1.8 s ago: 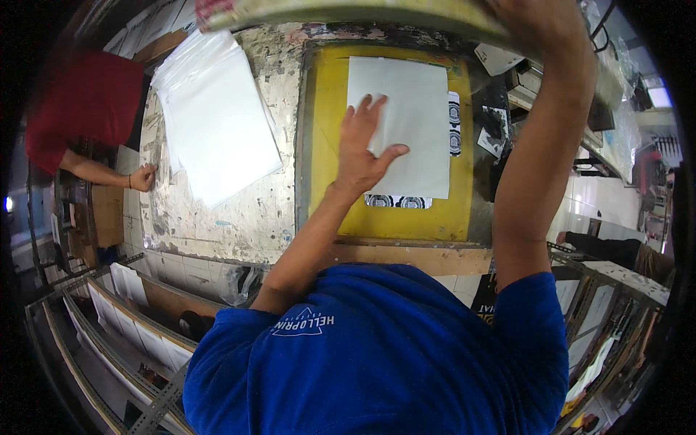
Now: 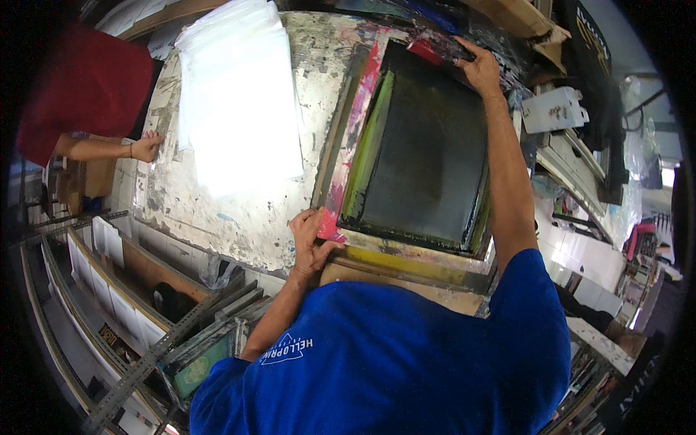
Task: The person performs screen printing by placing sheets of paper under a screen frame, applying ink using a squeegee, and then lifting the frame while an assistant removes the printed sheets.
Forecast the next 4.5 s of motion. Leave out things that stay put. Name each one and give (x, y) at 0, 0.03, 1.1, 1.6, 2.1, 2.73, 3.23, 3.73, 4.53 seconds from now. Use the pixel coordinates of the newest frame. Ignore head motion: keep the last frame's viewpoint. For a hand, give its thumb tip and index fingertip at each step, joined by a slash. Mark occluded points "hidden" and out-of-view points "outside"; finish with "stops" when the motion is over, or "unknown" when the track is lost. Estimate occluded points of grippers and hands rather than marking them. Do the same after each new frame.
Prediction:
ink-stained screen printing frame: (419, 152) (422, 154) (526, 108) (526, 83) (524, 63) (496, 47) (508, 56) (545, 84) hidden
red ink-stained squeegee: (457, 59) (459, 59) hidden hidden hidden (564, 2) hidden hidden hidden
white sheet: hidden hidden (476, 205) (443, 165) (302, 141) (195, 167) (195, 167) (195, 167) hidden
white sheet: hidden hidden hidden hidden hidden hidden (274, 115) (404, 135) (429, 162)
left hand: (345, 245)/(326, 210) (345, 245)/(326, 210) (381, 63)/(369, 49) (395, 77)/(392, 75) (210, 125)/(209, 126) (232, 141)/(219, 135) (311, 159)/(303, 145) (408, 183)/(416, 151) (428, 212)/(441, 179)
right hand: (456, 64)/(455, 40) (459, 68)/(459, 43) (593, 65)/(571, 11) unknown

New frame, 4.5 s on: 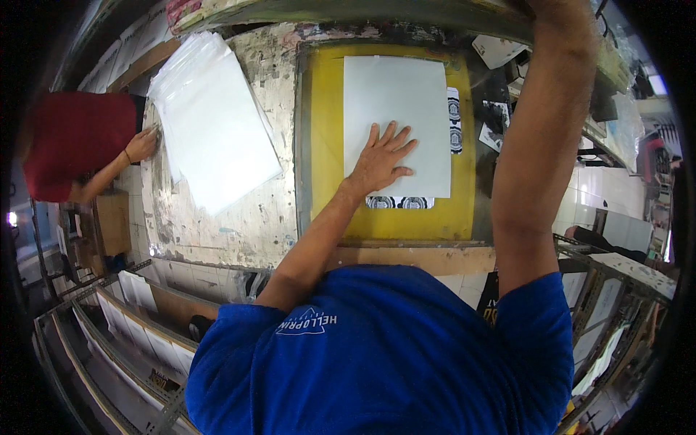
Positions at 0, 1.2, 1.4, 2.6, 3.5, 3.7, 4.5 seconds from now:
ink-stained screen printing frame: hidden (389, 116) (390, 118) (394, 113) outside outside hidden
red ink-stained squeegee: hidden (400, 124) (400, 76) (413, 150) hidden hidden hidden
white sheet: (397, 126) hidden hidden hidden (397, 129) (395, 126) (220, 172)
left hand: (412, 174)/(414, 139) (335, 223)/(311, 195) (338, 225)/(312, 195) (325, 214)/(297, 192) (346, 69)/(335, 60) (340, 62)/(337, 62) (167, 219)/(167, 221)

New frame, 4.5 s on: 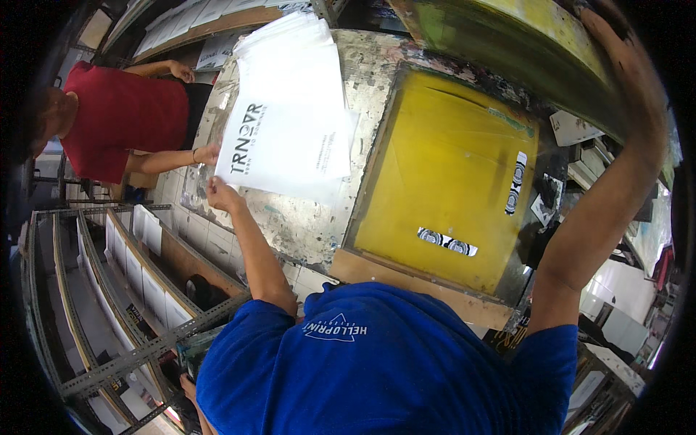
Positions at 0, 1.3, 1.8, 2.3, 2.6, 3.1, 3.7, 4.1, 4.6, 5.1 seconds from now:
ink-stained screen printing frame: hidden hidden (549, 84) (544, 92) (539, 105) (536, 99) (468, 161) (466, 159) (457, 167) (468, 163)
red ink-stained squeegee: hidden hidden hidden hidden hidden hidden (456, 228) (470, 181) (485, 93) (485, 133)
white sheet: (285, 150) (172, 15) hidden hidden hidden hidden hidden hidden hidden hidden
white sheet: hidden (460, 151) (466, 170) stops
left hand: (214, 173)/(213, 175) (461, 199)/(469, 172) (465, 220)/(474, 194) (467, 212)/(477, 183) (437, 203)/(434, 161) (435, 199)/(427, 150) (386, 238)/(369, 199) (383, 239)/(369, 205) stops

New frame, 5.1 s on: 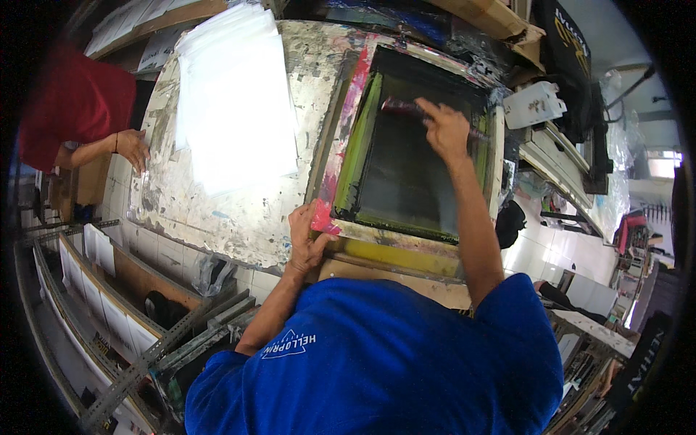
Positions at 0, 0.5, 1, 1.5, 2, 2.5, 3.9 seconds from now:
ink-stained screen printing frame: (419, 150) (444, 130) (508, 54) (504, 42) (479, 31) (477, 35) (514, 70)
red ink-stained squeegee: (435, 120) (463, 187) (516, 20) (524, 13) (530, 8) (535, 8) hidden
white sheet: (417, 159) (417, 159) (417, 159) (412, 153) (277, 132) (195, 138) (195, 138)
left hand: (338, 237)/(317, 202) (344, 180)/(296, 143) (381, 85)/(376, 72) (362, 79)/(358, 78) (193, 149)/(195, 149) (278, 143)/(266, 127) (420, 191)/(428, 163)
right hand: (426, 121)/(418, 100) (453, 210)/(466, 161) (540, 41)/(536, 9) (536, 27)/(533, 7) (548, 32)/(541, 2) (553, 30)/(544, 1) (550, 16)/(544, 1)

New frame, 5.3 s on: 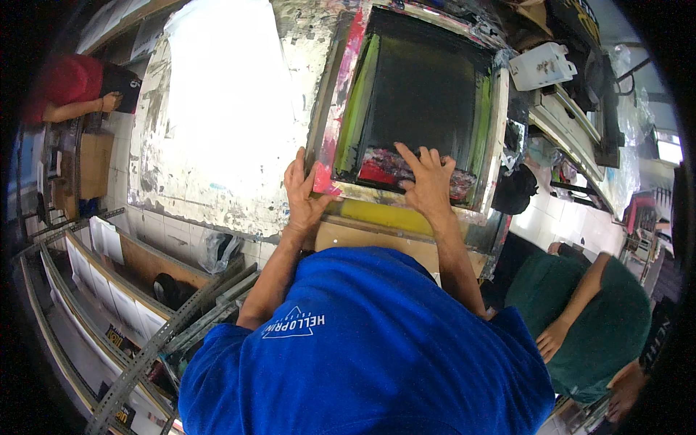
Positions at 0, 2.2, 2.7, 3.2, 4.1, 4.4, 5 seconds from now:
ink-stained screen printing frame: (419, 107) (502, 26) (498, 6) outside outside outside (514, 1)
red ink-stained squeegee: (416, 174) hidden hidden hidden outside outside hidden
white sheet: hidden (449, 114) (427, 113) (345, 89) (170, 110) stops
white sheet: hidden hidden hidden hidden (233, 91) (241, 81) (405, 98)
left hand: (336, 194)/(320, 162) (372, 32)/(359, 17) (387, 43)/(384, 43) (252, 64)/(251, 66) (290, 111)/(283, 103) (292, 100)/(288, 94) (412, 143)/(417, 113)
right hand: (406, 183)/(400, 148) outside unknown

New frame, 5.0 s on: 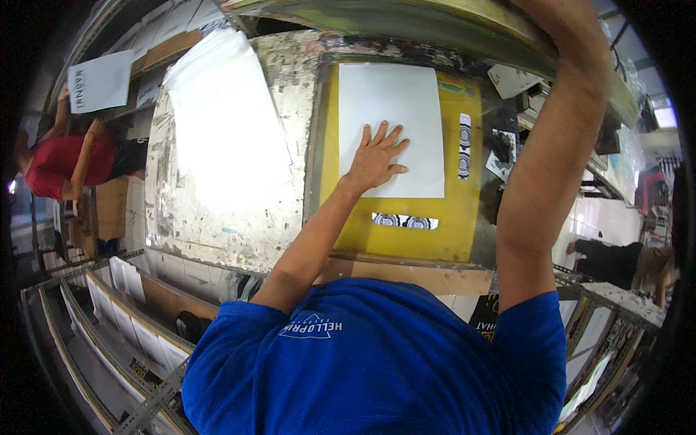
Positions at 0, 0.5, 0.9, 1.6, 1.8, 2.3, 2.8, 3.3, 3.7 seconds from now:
ink-stained screen printing frame: (446, 20) (449, 29) (450, 46) (408, 133) (409, 133) (400, 139) (398, 139) (404, 134) (406, 120)
red ink-stained squeegee: hidden hidden hidden (411, 208) (410, 196) (416, 85) (412, 49) (422, 137) (433, 104)
white sheet: (391, 129) (410, 146) (410, 148) hidden hidden hidden hidden hidden (393, 202)
left hand: (406, 171)/(407, 141) (420, 192)/(425, 163) (418, 183)/(417, 144) (344, 233)/(317, 198) (340, 232)/(320, 202) (344, 239)/(321, 206) (344, 240)/(320, 207) (341, 233)/(310, 200) (280, 156)/(241, 122)
right hand: outside outside outside (400, 212)/(389, 182) (405, 205)/(391, 172) (415, 91)/(399, 58) (410, 48)/(399, 27) (432, 143)/(423, 98) (447, 132)/(422, 71)

